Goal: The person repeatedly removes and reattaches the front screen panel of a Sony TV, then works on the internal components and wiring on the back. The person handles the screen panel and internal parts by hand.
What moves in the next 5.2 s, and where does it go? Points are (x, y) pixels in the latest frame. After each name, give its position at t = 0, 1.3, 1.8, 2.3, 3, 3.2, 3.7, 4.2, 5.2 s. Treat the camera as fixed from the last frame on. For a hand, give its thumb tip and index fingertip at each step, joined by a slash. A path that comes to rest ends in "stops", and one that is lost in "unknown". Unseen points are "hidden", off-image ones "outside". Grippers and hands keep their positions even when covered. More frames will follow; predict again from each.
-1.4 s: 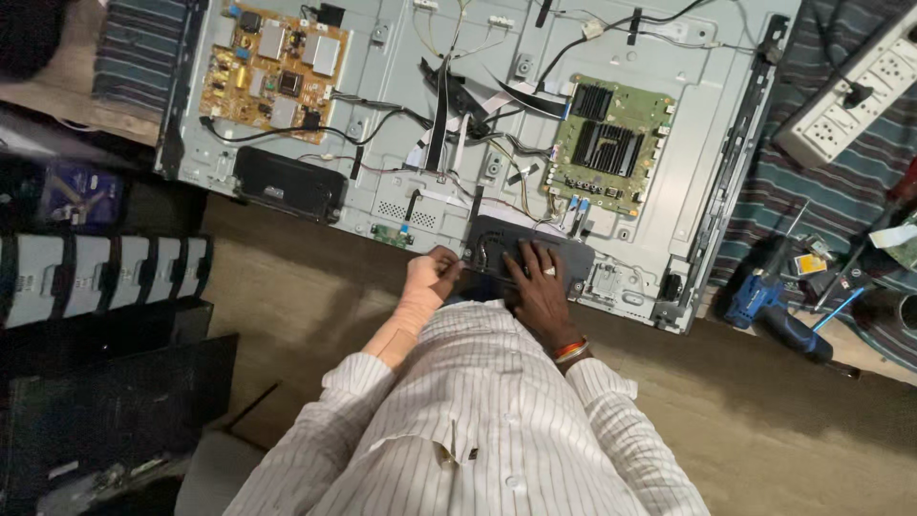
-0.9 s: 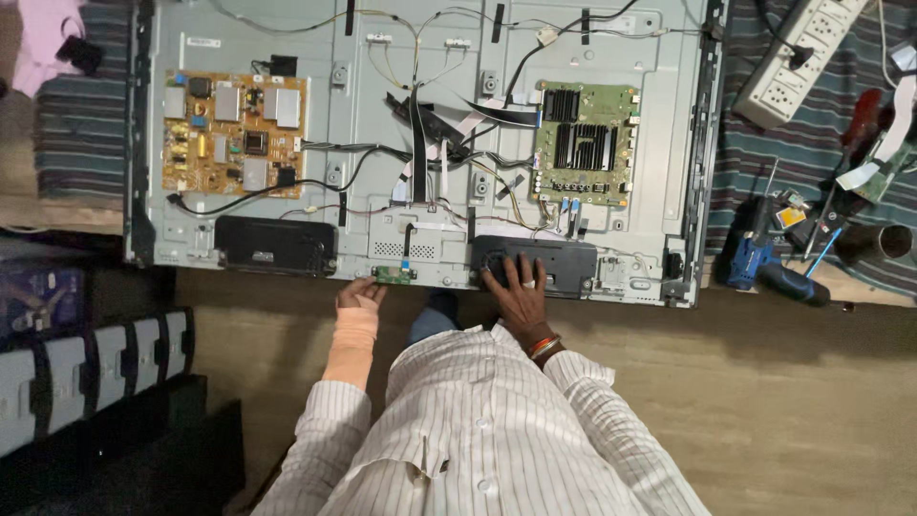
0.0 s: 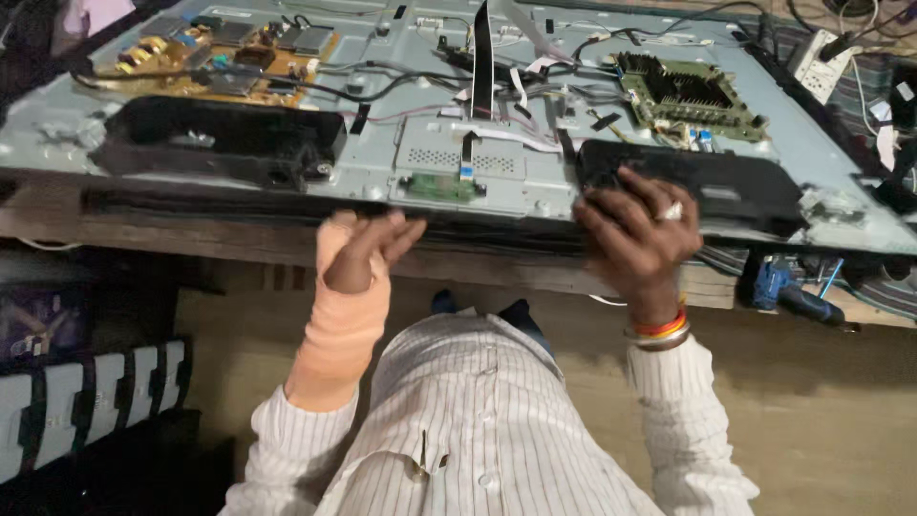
Sony flat-screen TV with open back: (466, 79) hidden outside outside stops

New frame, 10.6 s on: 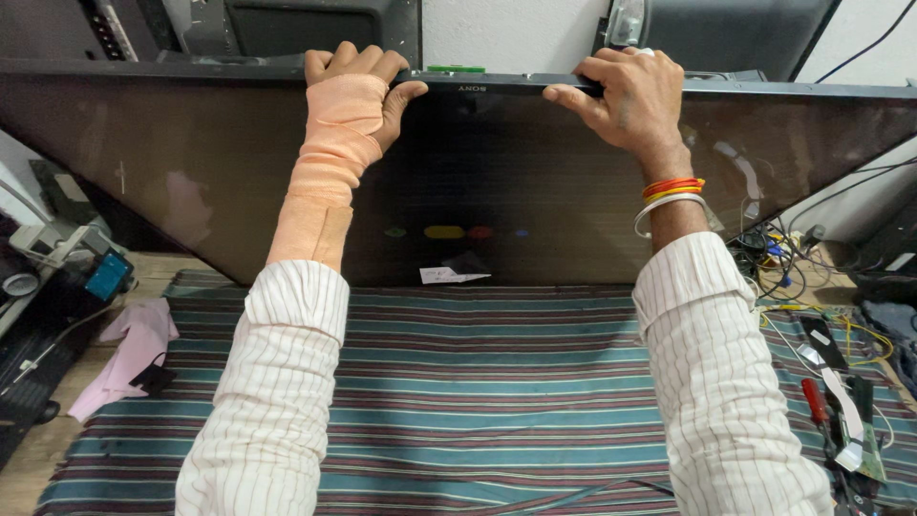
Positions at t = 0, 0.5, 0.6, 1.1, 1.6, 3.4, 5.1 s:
left hand: (428, 86)/(396, 82) (428, 86)/(394, 84) (426, 86)/(393, 85) (441, 108)/(386, 80) (448, 103)/(388, 82) (435, 105)/(364, 89) (439, 106)/(375, 84)

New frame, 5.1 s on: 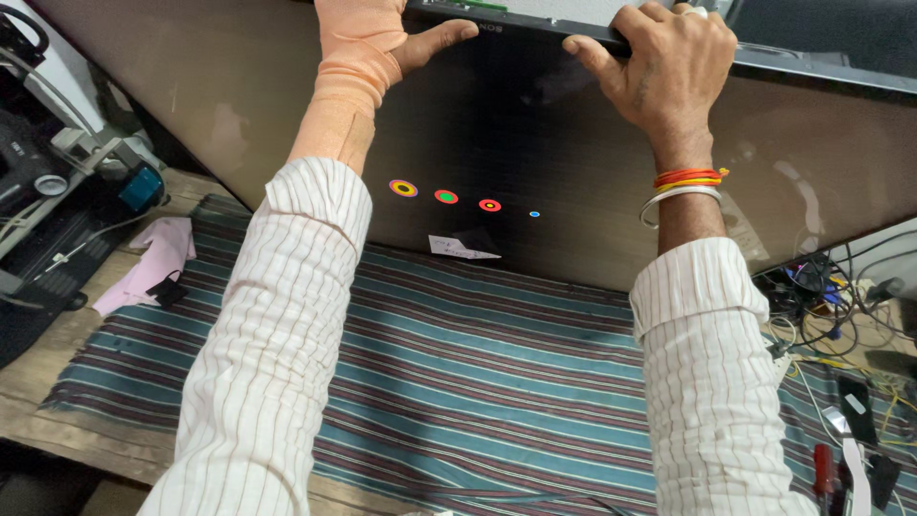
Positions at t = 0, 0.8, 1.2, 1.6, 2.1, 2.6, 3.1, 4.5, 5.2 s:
right hand: (581, 63)/(630, 45) (578, 59)/(629, 45) (580, 60)/(629, 47) (571, 48)/(627, 44) (567, 46)/(624, 47) stops

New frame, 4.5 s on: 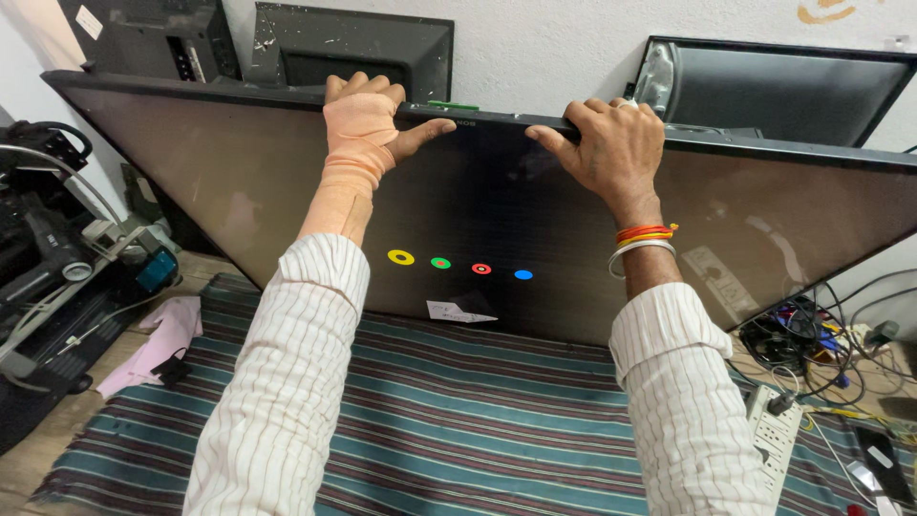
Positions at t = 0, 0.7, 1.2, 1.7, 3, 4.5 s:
Sony flat-screen TV with open back: (461, 254) (463, 253) (464, 252) (464, 251) (467, 252) (508, 259)
left hand: (457, 138)/(396, 113) (459, 139)/(396, 116) (461, 140)/(397, 116) (460, 137)/(395, 120) (460, 140)/(393, 121) (519, 120)/(484, 100)

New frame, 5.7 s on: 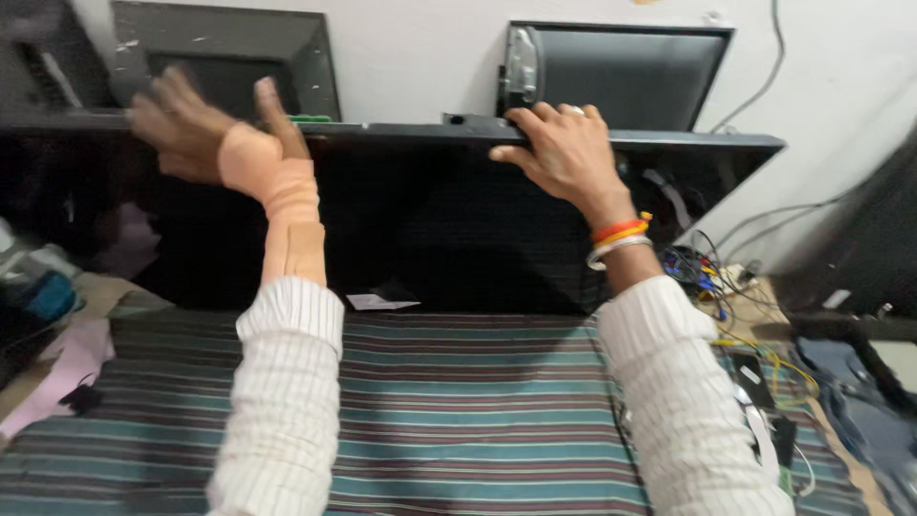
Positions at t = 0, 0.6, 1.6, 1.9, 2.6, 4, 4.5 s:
Sony flat-screen TV with open back: (372, 241) (329, 347) (360, 450) (360, 448) (355, 443) (345, 445) (345, 445)
black plastic cover strip: hidden hidden (388, 446) (388, 446) (388, 446) (399, 496) outside
left hand: (280, 88)/(187, 92) (197, 320)/(147, 341) outside outside outside outside outside
right hand: (490, 158)/(515, 113) (534, 388)/(543, 310) outside outside outside outside outside

